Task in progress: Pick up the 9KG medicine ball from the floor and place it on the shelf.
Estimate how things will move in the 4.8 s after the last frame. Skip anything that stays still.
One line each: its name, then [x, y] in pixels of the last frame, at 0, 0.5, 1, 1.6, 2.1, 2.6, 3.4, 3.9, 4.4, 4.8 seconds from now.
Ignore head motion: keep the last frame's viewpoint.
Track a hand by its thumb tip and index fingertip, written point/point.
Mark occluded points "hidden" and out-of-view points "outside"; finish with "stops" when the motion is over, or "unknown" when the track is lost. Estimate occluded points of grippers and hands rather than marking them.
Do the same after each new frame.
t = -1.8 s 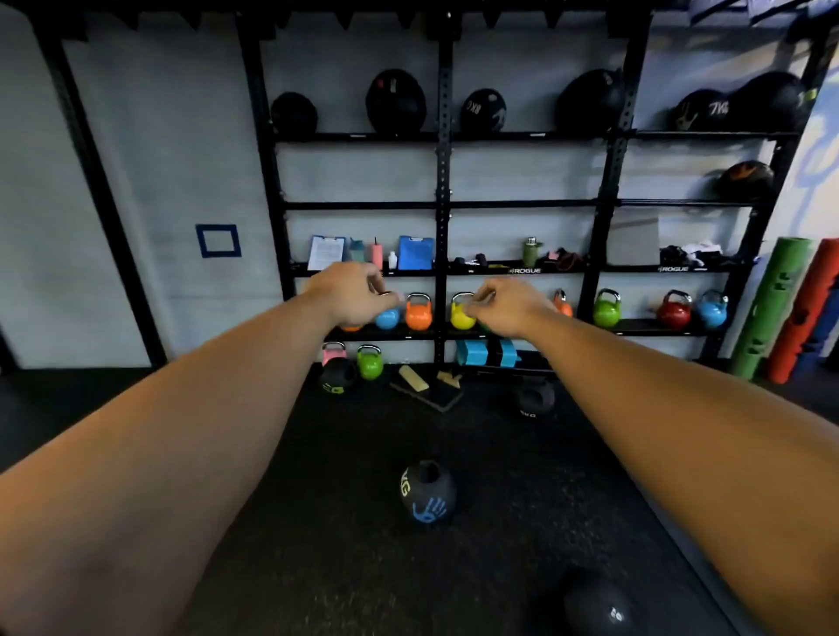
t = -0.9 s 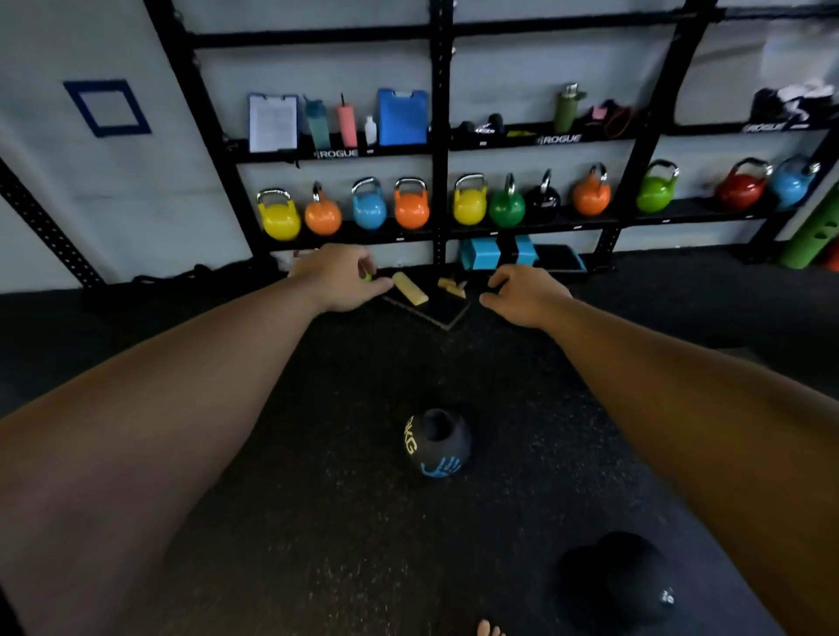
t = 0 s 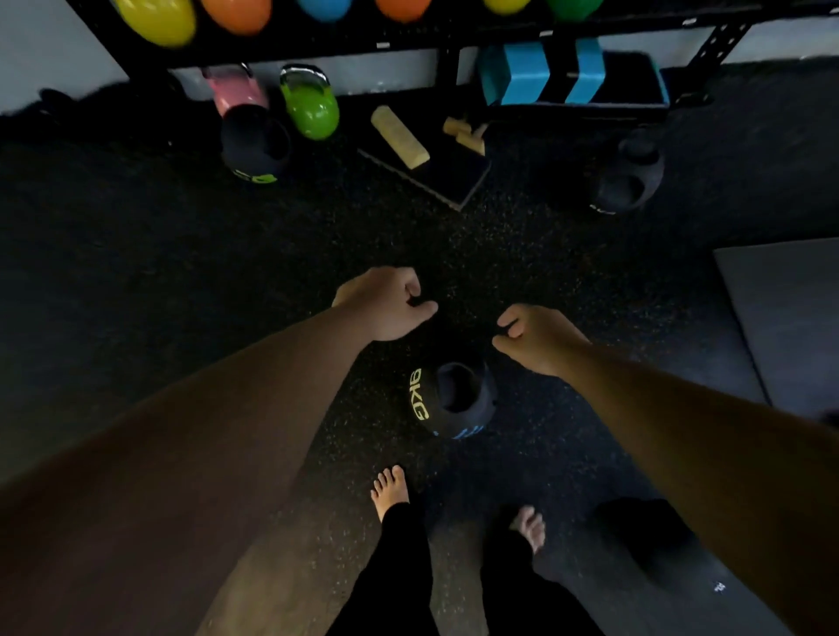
9KG medicine ball with blue handprint: [452, 397] [452, 397] [452, 395] [460, 380] [466, 249] hidden hidden outside outside outside
left hand: [439, 307]/[419, 298] [448, 349]/[437, 338] [456, 374]/[447, 365] [435, 353]/[424, 340] [415, 235]/[385, 241] unknown
right hand: [493, 339]/[500, 323] [470, 365]/[477, 349] [464, 382]/[480, 356] [459, 364]/[476, 348] [458, 208]/[469, 180] unknown

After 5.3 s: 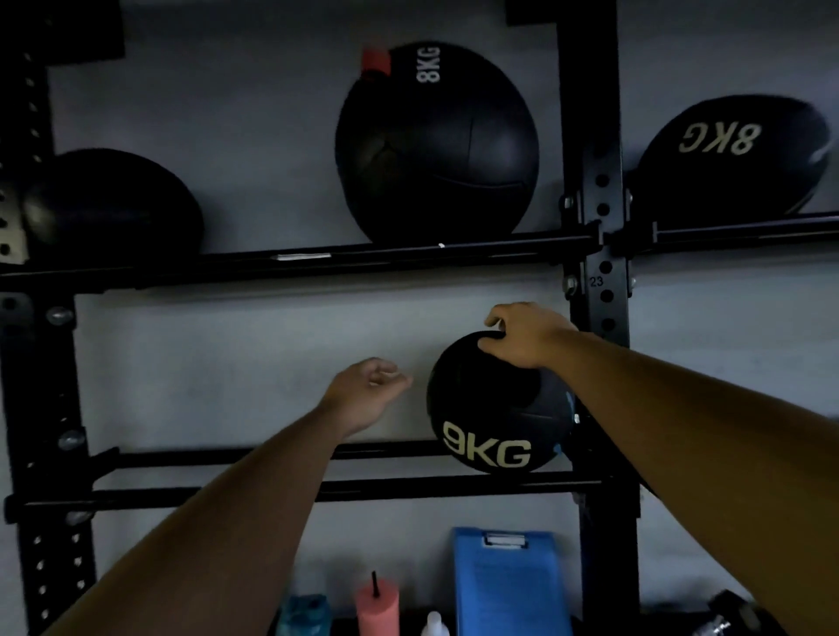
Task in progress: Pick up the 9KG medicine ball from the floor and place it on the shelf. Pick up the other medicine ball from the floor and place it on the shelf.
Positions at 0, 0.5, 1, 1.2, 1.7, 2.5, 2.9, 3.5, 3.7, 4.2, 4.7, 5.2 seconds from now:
9KG medicine ball with blue handprint: [502, 403] [502, 383] stops
left hand: [405, 375]/[395, 371] [170, 486]/[180, 458] outside unknown
right hand: [476, 341]/[484, 323] [408, 481]/[432, 477] outside outside unknown

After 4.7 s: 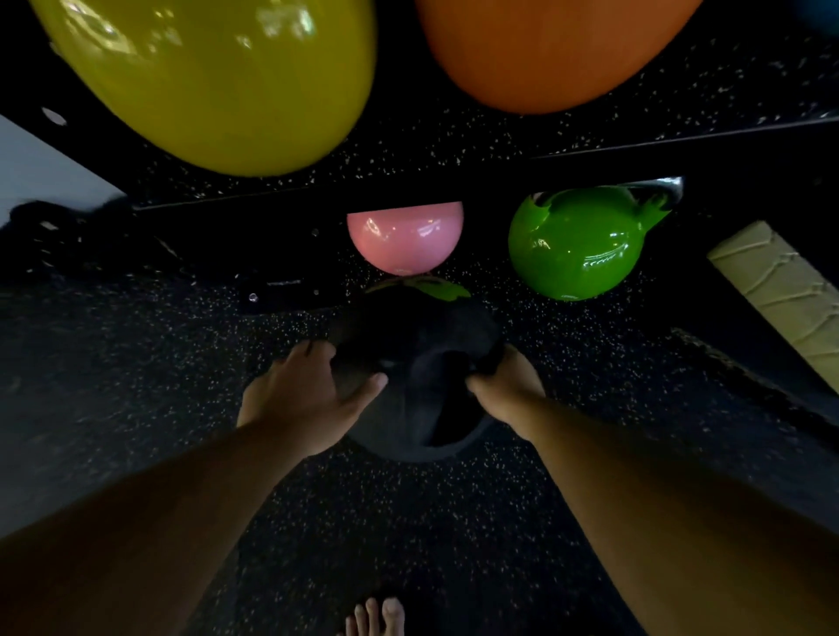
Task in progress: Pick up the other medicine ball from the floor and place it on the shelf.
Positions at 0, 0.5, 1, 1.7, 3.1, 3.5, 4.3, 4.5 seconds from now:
medicine ball with green handprint: [417, 368] [360, 378] [371, 386] hidden hidden hidden hidden hidden
left hand: [386, 375]/[334, 354] [330, 393]/[285, 367] [331, 389]/[291, 359] unknown
right hand: [468, 378]/[480, 369] [383, 381]/[386, 362] [390, 387]/[392, 373] unknown

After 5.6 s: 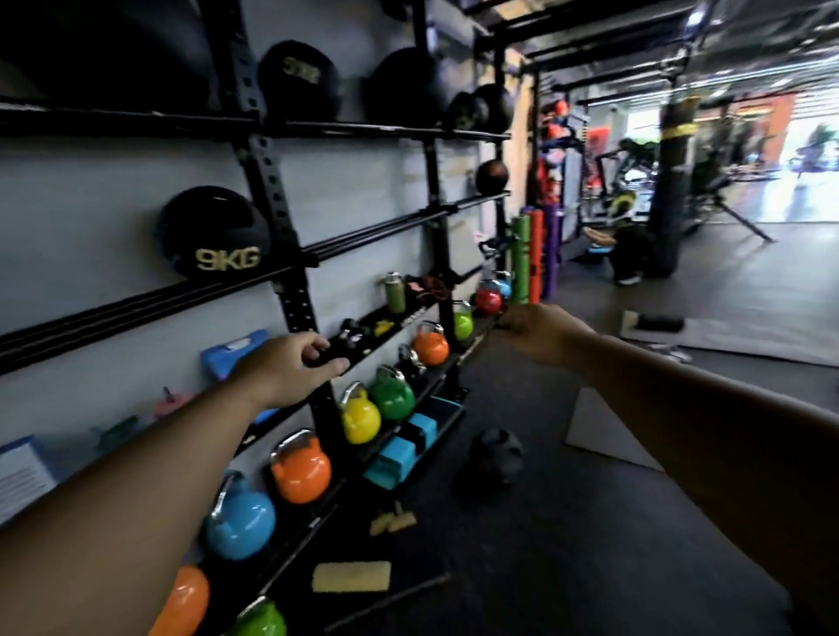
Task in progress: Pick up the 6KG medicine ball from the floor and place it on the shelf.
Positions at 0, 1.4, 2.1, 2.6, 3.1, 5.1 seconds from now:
6KG medicine ball with red handprint: [497, 456] [497, 456] [497, 456] [497, 456] [497, 456] [458, 196]
left hand: [353, 364]/[329, 354] [544, 347]/[523, 347] [494, 334]/[479, 337] [487, 349]/[476, 355] [481, 398]/[474, 404] [457, 190]/[431, 177]
right hand: [485, 336]/[497, 342] [585, 346]/[586, 346] [534, 336]/[531, 333] [503, 355]/[500, 355] [492, 411]/[491, 414] unknown

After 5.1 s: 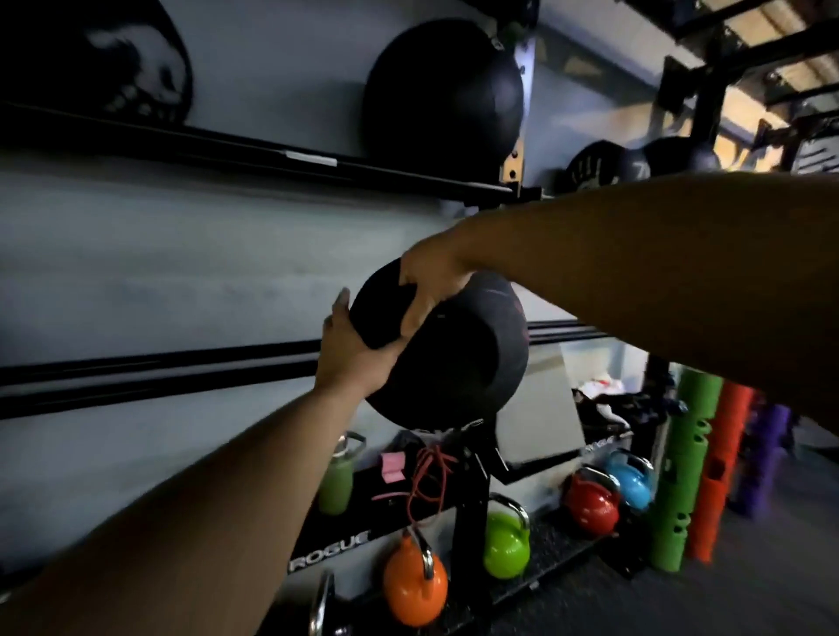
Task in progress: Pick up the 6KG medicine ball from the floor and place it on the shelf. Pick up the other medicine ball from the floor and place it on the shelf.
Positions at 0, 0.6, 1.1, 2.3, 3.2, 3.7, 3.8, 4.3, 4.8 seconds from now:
6KG medicine ball with red handprint: [439, 344] [261, 303] [246, 318] [231, 310] stops
left hand: [403, 331]/[344, 281] [215, 244]/[222, 234] [184, 273]/[189, 262] [225, 252]/[213, 257] [699, 590]/[630, 559] unknown

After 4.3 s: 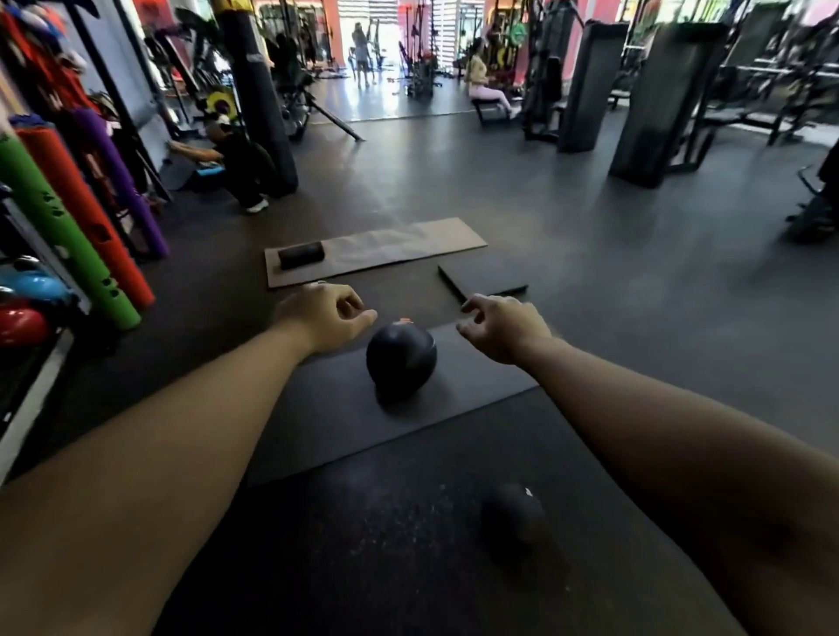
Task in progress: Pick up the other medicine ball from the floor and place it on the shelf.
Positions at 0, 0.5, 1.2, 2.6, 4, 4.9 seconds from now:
small plain black medicine ball: [513, 515] [513, 515] [513, 515] [516, 508] [154, 327] hidden
left hand: [379, 316]/[362, 318] [529, 372]/[509, 370] [536, 414]/[518, 414] [492, 486]/[486, 508] [21, 297]/[2, 355] unknown
right hand: [456, 324]/[464, 313] [578, 381]/[577, 367] [572, 426]/[569, 418] [506, 484]/[506, 479] [131, 272]/[87, 240] unknown

